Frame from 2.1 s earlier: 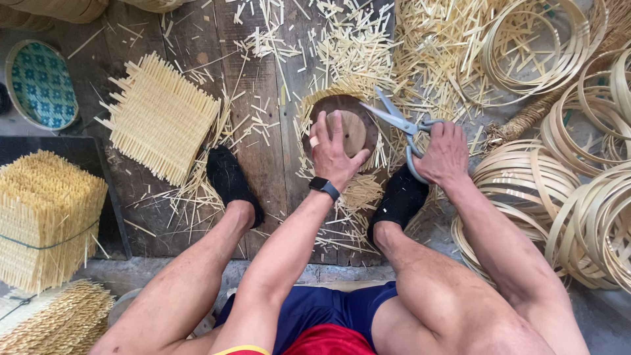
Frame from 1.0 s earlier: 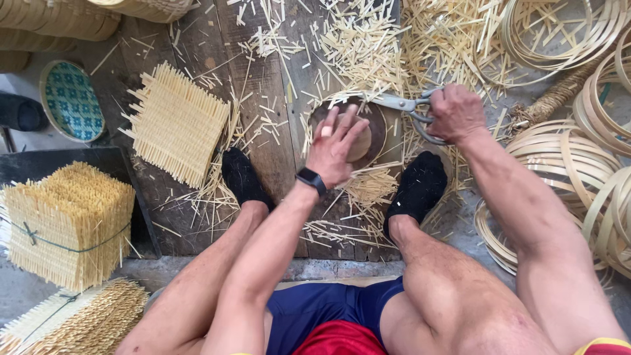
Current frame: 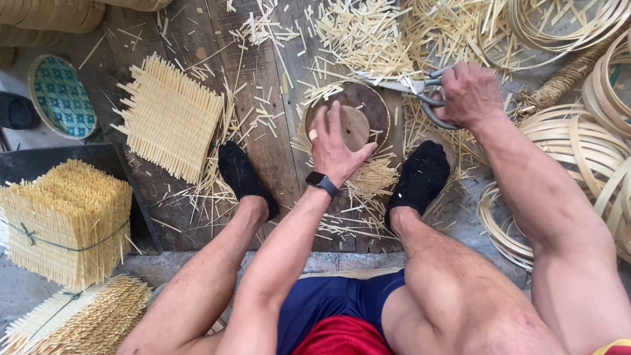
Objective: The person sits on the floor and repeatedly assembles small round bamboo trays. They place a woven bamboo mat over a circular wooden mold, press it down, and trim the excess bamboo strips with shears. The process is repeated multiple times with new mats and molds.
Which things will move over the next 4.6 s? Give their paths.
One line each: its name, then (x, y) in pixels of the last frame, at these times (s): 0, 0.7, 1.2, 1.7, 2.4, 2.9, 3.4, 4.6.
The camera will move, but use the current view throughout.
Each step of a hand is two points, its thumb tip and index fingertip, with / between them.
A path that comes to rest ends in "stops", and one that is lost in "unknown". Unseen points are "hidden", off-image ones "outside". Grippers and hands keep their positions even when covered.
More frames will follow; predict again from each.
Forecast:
large grey metal shears: (415, 87) (396, 91) (399, 92) (405, 96) (468, 72) stops
round wooden mold with knob: (347, 122) (347, 122) (348, 123) (347, 123) (356, 130) (358, 130) (349, 127) (351, 128)
small round woven bamboo tray: (347, 121) (347, 120) (348, 121) (348, 123) (356, 130) (359, 131) (351, 128) (353, 127)
left hand: (367, 148)/(335, 99) (360, 148)/(344, 100) (358, 149)/(349, 101) (354, 149)/(354, 104) (325, 122)/(319, 111) (325, 119)/(321, 113) (325, 146)/(326, 149) (315, 110)/(309, 99)
right hand: (436, 91)/(455, 82) (416, 100)/(437, 88) (418, 102)/(437, 91) (429, 97)/(444, 94) (397, 121)/(407, 109) (397, 118)/(403, 108) (390, 132)/(392, 131) (386, 120)/(390, 109)

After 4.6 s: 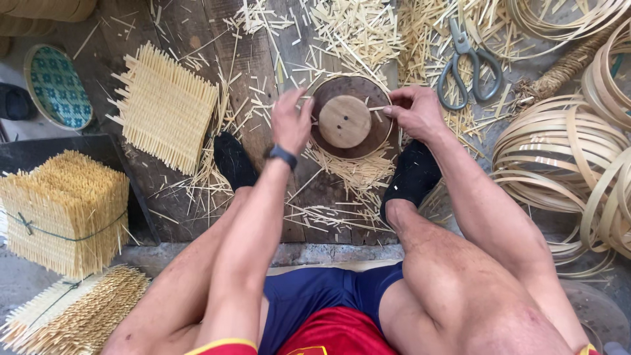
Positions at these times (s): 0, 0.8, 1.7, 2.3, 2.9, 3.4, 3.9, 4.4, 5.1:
round wooden mold with knob: (348, 118) (352, 122) (352, 126) (336, 129) (380, 117) (430, 111) (406, 114) (339, 111) (345, 111)
small round woven bamboo tray: (349, 116) (354, 121) (353, 126) (333, 130) (315, 124) (310, 132) outside stops
woven bamboo mat: (167, 108) (167, 108) (167, 108) (167, 108) (167, 108) (167, 108) (167, 108) (167, 108) (193, 74)
left hand: (310, 100)/(304, 89) (347, 79)/(349, 72) (333, 69)/(334, 69) (294, 138)/(306, 129) (265, 105)/(281, 110) (273, 129)/(275, 117) (353, 85)/(357, 90) (239, 108)/(219, 89) (202, 105)/(205, 105)
right hand: (383, 109)/(386, 98) (385, 105)/(388, 103) (338, 162)/(353, 100) (330, 152)/(357, 98) (390, 130)/(389, 101) (439, 122)/(444, 92) (431, 111)/(408, 100) (372, 123)/(368, 116) (405, 107)/(397, 108)

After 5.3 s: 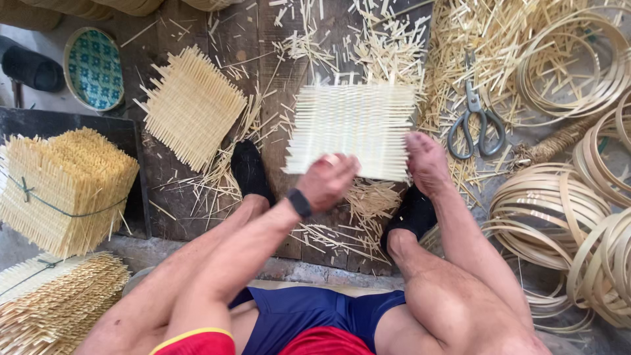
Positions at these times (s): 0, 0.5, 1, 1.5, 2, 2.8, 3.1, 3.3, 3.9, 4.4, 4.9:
woven bamboo mat: (352, 130) (362, 135) (362, 134) (374, 134) stops
thin bamboo hoop: hidden hidden hidden hidden hidden (410, 247) (414, 258) (399, 210) (381, 161) (359, 118) (372, 121)
left hand: (351, 171)/(359, 161) (324, 140)/(315, 130) (323, 141)/(313, 127) (297, 130)/(272, 118) (323, 106)/(312, 91) (368, 139)/(393, 187) (369, 141)/(366, 191) (345, 142)/(368, 165) (315, 110)/(315, 134) (287, 91)/(295, 112) (313, 104)/(321, 105)
right hand: (407, 137)/(399, 137) (396, 145)/(399, 136) (412, 140)/(423, 130) (539, 109)/(542, 108) outside/(619, 120) (397, 206)/(394, 201) (386, 194)/(387, 196) (414, 143)/(418, 137) (449, 127)/(445, 166) (445, 135)/(424, 166) (427, 125)/(429, 115)

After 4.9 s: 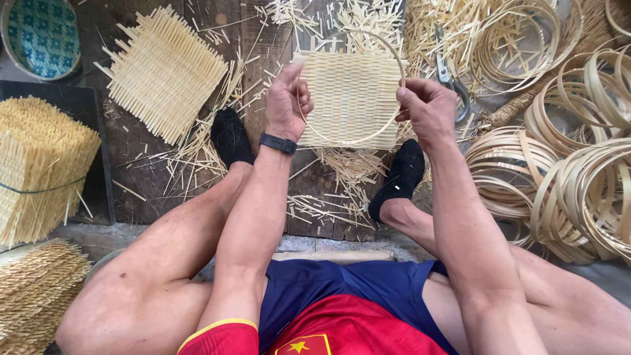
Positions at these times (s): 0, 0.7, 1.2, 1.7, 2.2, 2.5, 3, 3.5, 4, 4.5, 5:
large grey metal shears: (445, 77) (445, 77) (445, 77) (445, 77) (445, 77) (445, 77) (445, 77) (445, 77) (445, 77) (445, 77) (446, 93)
round wooden mold with knob: hidden hidden hidden hidden hidden hidden hidden hidden hidden (377, 77) (354, 107)
woven bamboo mat: (348, 100) (348, 100) (348, 100) (348, 100) (348, 100) (360, 100) (356, 103) (347, 99) (345, 112) (394, 98) (360, 110)
thin bamboo hoop: (350, 87) (347, 104) (350, 101) (347, 105) (352, 103) (354, 105) (350, 108) (344, 102) (342, 115) (386, 100) (353, 110)
left hand: (295, 67)/(302, 69) (307, 104)/(301, 99) (309, 101)/(303, 99) (305, 102)/(301, 95) (336, 63)/(332, 51) (351, 60)/(355, 61) (349, 63)/(349, 61) (344, 59)/(340, 65) (336, 70)/(335, 72) (364, 109)/(362, 98) (360, 131)/(336, 94)
right hand: (399, 90)/(400, 83) (389, 103)/(392, 98) (391, 101)/(394, 98) (386, 105)/(389, 102) (354, 133)/(350, 151) (344, 142)/(340, 156) (342, 144)/(343, 159) (357, 52)/(362, 66) (360, 62)/(360, 82) (529, 50)/(536, 64) (437, 127)/(450, 117)

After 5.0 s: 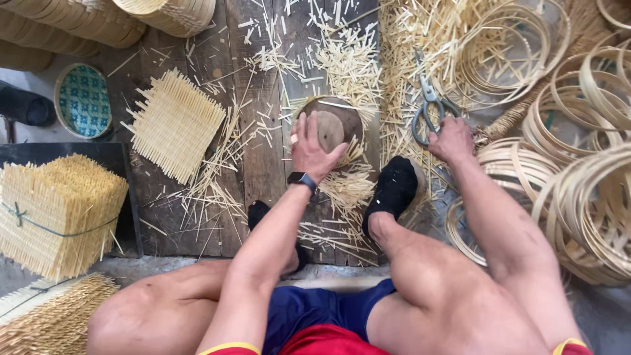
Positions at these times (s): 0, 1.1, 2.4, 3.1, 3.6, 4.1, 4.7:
large grey metal shears: (432, 101) (391, 122) (391, 120) (389, 112) (391, 112) (392, 114) (390, 120)
round wooden mold with knob: (330, 126) (336, 125) (342, 132) (343, 129) (340, 133) (340, 126) (337, 131)
left hand: (341, 148)/(311, 116) (353, 146)/(334, 104) (346, 156)/(342, 108) (357, 155)/(340, 106) (352, 142)/(331, 75) (359, 145)/(310, 110) (359, 155)/(328, 107)
right hand: (429, 135)/(443, 123) (410, 129)/(419, 129) (405, 128)/(419, 123) (400, 127)/(420, 115) (405, 125)/(419, 113) (407, 121)/(422, 118) (407, 131)/(417, 123)

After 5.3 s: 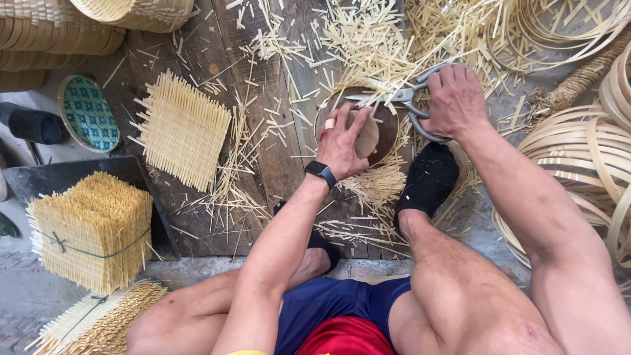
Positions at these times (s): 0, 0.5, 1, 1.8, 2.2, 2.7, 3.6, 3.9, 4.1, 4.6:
large grey metal shears: (405, 95) (409, 92) (453, 61) (472, 63) stops
round wooden mold with knob: (359, 128) (360, 127) (358, 126) (371, 135) (373, 135) (375, 136) (362, 121) (358, 117) (351, 127) (367, 131)
woven bamboo mat: (359, 126) (360, 126) (358, 126) (372, 134) (374, 133) (375, 134) (362, 121) (357, 116) (349, 126) (356, 125)
thin bamboo hoop: (359, 126) (360, 126) (358, 126) (372, 134) (374, 133) (375, 134) (362, 121) (357, 116) (349, 126) (358, 126)
left hand: (362, 164)/(371, 107) (372, 152)/(362, 102) (370, 158)/(368, 105) (353, 104)/(351, 95) (360, 101)/(361, 92) (349, 97)/(346, 85) (348, 155)/(351, 157) (345, 149)/(347, 152) (326, 152)/(326, 154) (334, 137)/(334, 119)
right hand: (419, 110)/(445, 88) (436, 103)/(448, 88) (455, 85)/(479, 69) (408, 119)/(414, 116) (408, 116)/(412, 113) (410, 119)/(421, 109) (394, 141)/(395, 144) (389, 136)/(390, 139) (377, 147)/(404, 97) (357, 140)/(385, 122)

